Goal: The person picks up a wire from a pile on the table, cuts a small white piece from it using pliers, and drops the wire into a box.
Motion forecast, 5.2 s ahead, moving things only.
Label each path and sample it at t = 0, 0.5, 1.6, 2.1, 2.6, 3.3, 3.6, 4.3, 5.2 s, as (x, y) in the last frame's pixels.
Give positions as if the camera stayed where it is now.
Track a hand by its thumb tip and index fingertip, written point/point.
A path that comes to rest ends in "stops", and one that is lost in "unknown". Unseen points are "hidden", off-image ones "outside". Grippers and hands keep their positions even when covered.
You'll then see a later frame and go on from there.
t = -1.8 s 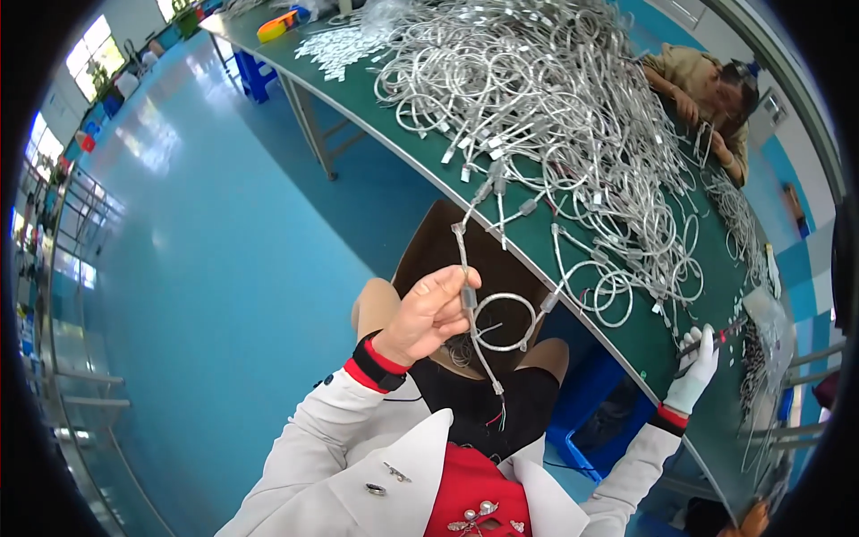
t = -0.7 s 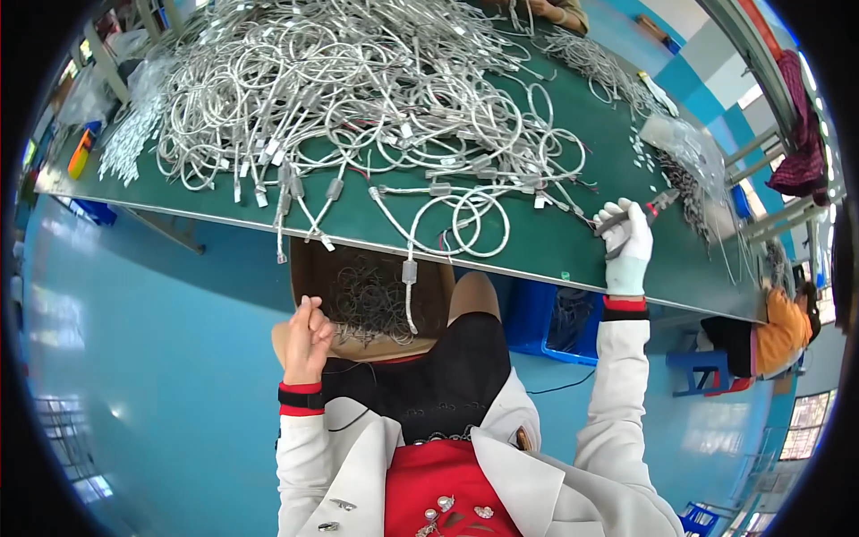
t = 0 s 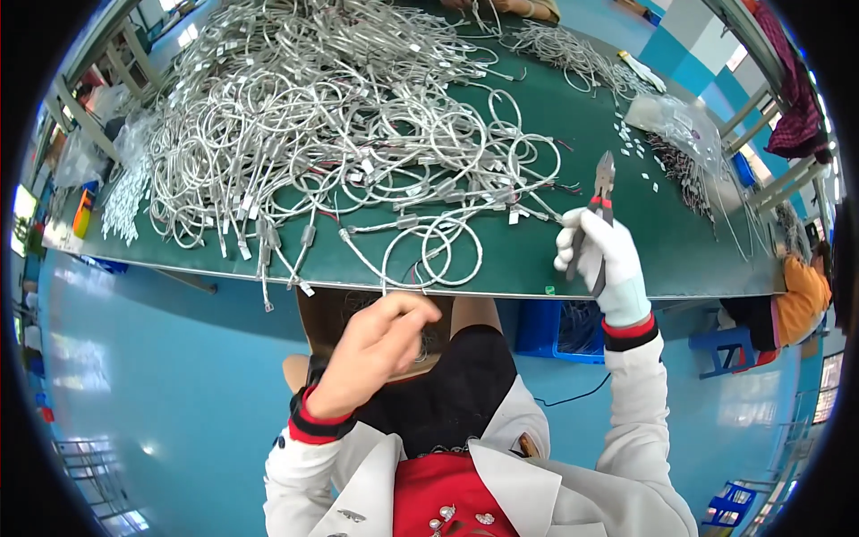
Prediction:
red and grey cutting pliers: (600, 208) (583, 270) (470, 297) (472, 293) (474, 293) (477, 295) (478, 296) (480, 296) (476, 306)
looped silver wire: hidden (519, 193) (525, 225) (528, 226) (529, 224) (529, 227) (529, 228) (529, 228) (527, 242)
left hand: (417, 306)/(423, 325) (496, 224)/(483, 222) (419, 243)/(423, 257) (425, 249)/(428, 260) (426, 249)/(429, 259) (437, 249)/(438, 264) (437, 250)/(441, 266) (439, 253)/(435, 269) (438, 260)/(437, 277)
right hand: (591, 215)/(574, 218) (574, 283)/(555, 287) (467, 316)/(463, 336) (466, 317)/(457, 319) (469, 311)/(460, 323) (474, 312)/(463, 326) (475, 311)/(461, 327) (476, 314)/(476, 333) (470, 319)/(465, 341)

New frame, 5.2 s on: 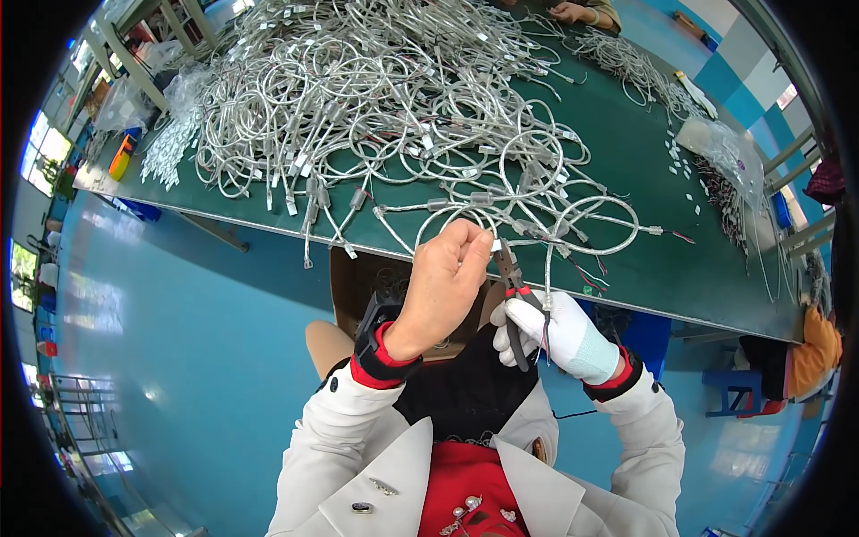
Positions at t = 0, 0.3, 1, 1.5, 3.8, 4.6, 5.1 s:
red and grey cutting pliers: (517, 291) (514, 295) (513, 299) (502, 292) (431, 363) (593, 352) (629, 331)
looped silver wire: (577, 234) (575, 239) (575, 249) (561, 261) stops
looped silver wire: (446, 222) (446, 222) (446, 222) (446, 222) (446, 222) (533, 198) hidden
left hand: (488, 239)/(484, 256) (483, 250)/(480, 264) (485, 256)/(482, 268) (472, 252)/(474, 263) (369, 208)/(369, 178) (490, 265)/(502, 236) (538, 223)/(550, 207)
right hand: (510, 302)/(500, 324) (510, 310)/(495, 319) (505, 316)/(505, 327) (493, 306)/(495, 321) (420, 376)/(433, 367) (567, 373)/(559, 350) (612, 346)/(599, 325)

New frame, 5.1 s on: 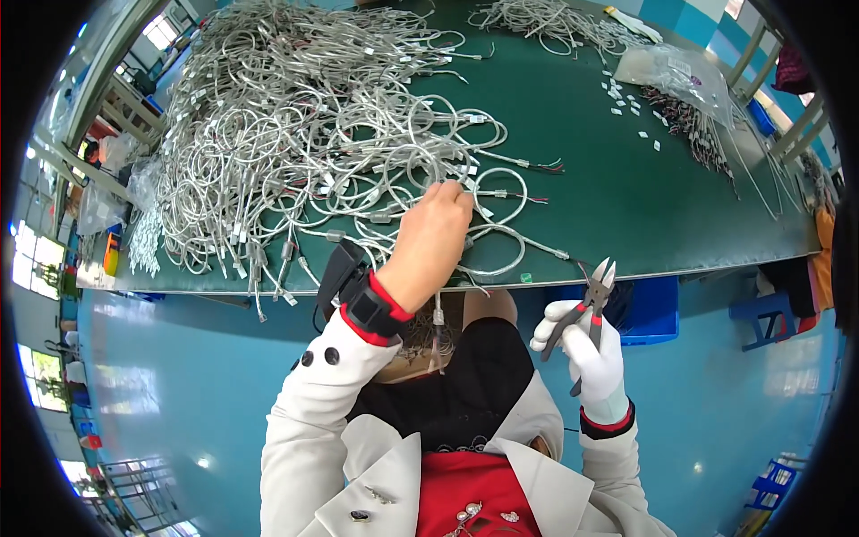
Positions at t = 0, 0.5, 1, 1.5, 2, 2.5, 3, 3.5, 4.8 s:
red and grey cutting pliers: (588, 311) (586, 309) (428, 339) (357, 358) (352, 367) (343, 372) (342, 375) (345, 377) (453, 335)
looped silver wire: (497, 196) (516, 198) (408, 256) (354, 290) (349, 310) (336, 302) (330, 301) (327, 301) hidden
left hand: (461, 221)/(470, 201) (471, 209)/(472, 196) (294, 265)/(300, 261) (285, 331)/(291, 329) (294, 349)/(299, 349) (294, 356)/(299, 359) (293, 358)/(299, 360) (295, 360)/(300, 362) (255, 286)/(260, 284)
right hand: (571, 333)/(551, 313) (565, 330)/(548, 311) (419, 364)/(410, 351) (352, 380)/(357, 371) (346, 390)/(348, 380) (337, 393)/(342, 384) (338, 393)/(342, 391) (338, 393)/(343, 396) (436, 367)/(422, 356)

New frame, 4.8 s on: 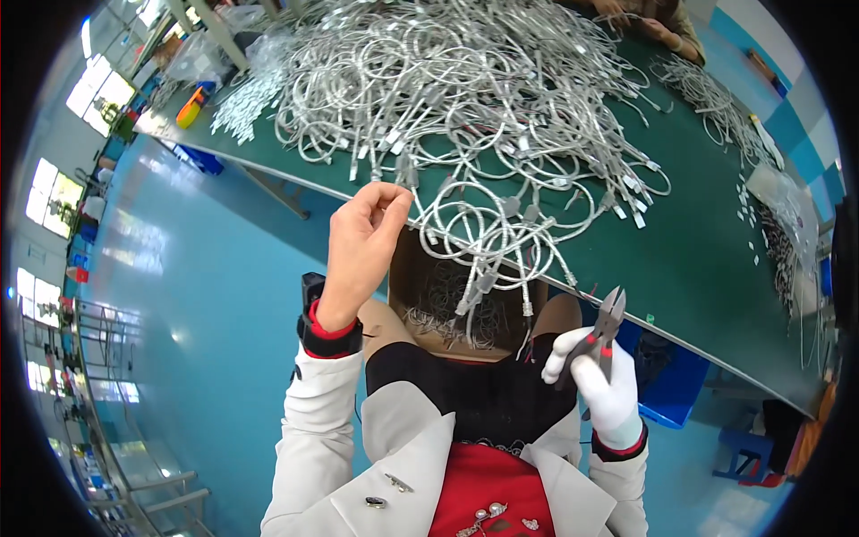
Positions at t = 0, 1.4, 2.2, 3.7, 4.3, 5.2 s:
red and grey cutting pliers: (600, 342) (447, 311) (466, 309) (547, 336) (710, 285) (716, 277)
looped silver wire: (463, 228) (444, 229) (476, 246) (498, 244) hidden hidden
left hand: (407, 203)/(410, 203) (378, 283)/(390, 287) (408, 284)/(417, 294) (407, 247)/(419, 266) (624, 226)/(625, 210) (555, 219)/(551, 209)
right hand: (571, 365)/(560, 350) (441, 341)/(444, 325) (457, 335)/(460, 325) (533, 356)/(524, 350) (696, 287)/(685, 281) (705, 276)/(692, 268)

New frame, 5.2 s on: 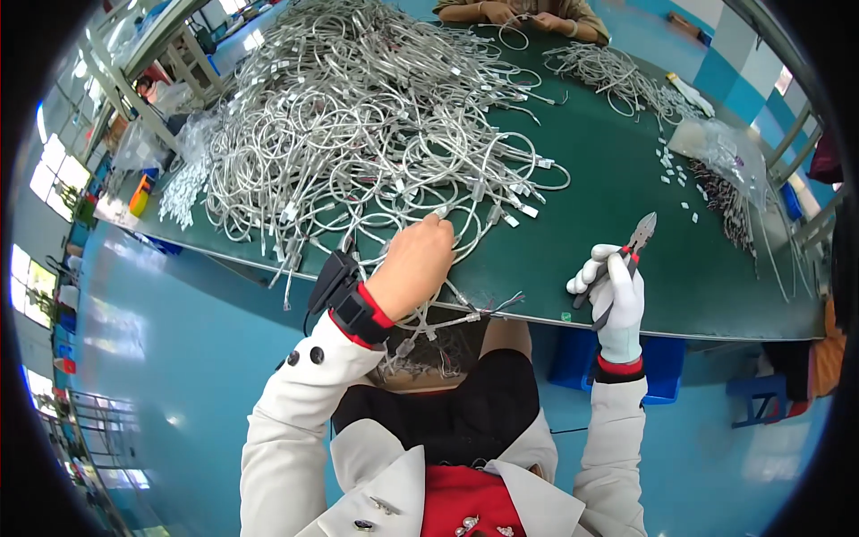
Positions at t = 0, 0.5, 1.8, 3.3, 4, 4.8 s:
red and grey cutting pliers: (629, 254) (494, 344) (418, 368) (423, 366) (426, 369) (392, 376)
looped silver wire: (454, 235) (465, 251) (460, 301) (461, 302) (469, 300) (468, 300)
left hand: (447, 247)/(440, 239) (366, 275)/(367, 284) (366, 335)/(374, 346) (370, 333)/(379, 348) (374, 335)/(384, 352) (353, 345)/(359, 359)
right hand: (616, 257)/(598, 253) (481, 355)/(470, 346) (409, 394)/(406, 378) (410, 387)/(414, 375) (415, 395)/(416, 382) (389, 390)/(391, 382)

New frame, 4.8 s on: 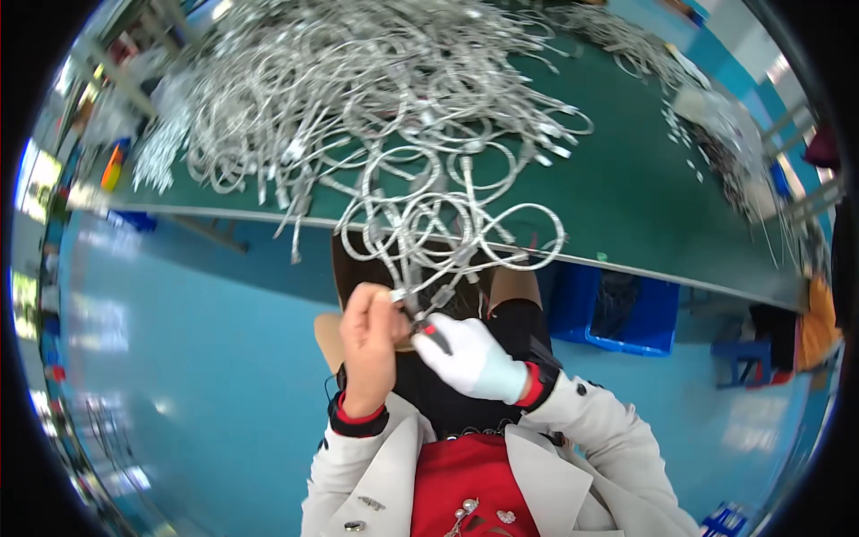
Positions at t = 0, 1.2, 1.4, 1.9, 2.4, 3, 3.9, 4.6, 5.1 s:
red and grey cutting pliers: (425, 328) (652, 200) (654, 200) (620, 214) (532, 170) (602, 178) (544, 291) (499, 272) (508, 271)
looped silver wire: (499, 242) (493, 265) (493, 265) hidden hidden hidden hidden hidden hidden
branched silver wire with white connectors: hidden (517, 120) (496, 154) (469, 178) (472, 167) (474, 175) (480, 176) (463, 185) (466, 188)
left hand: (384, 293)/(392, 309) (525, 167)/(523, 156) (507, 208)/(505, 194) (480, 239)/(480, 226) (471, 229)/(472, 213) (483, 259)/(477, 255) (485, 229)/(466, 226) (445, 237)/(465, 250) (463, 247)/(466, 256)
right hand: (424, 343)/(425, 334) (638, 200)/(627, 197) (638, 199)/(625, 196) (607, 212)/(594, 210) (517, 204)/(522, 197) (572, 202)/(569, 193) (530, 311)/(526, 300) (490, 294)/(493, 291) (501, 294)/(507, 296)

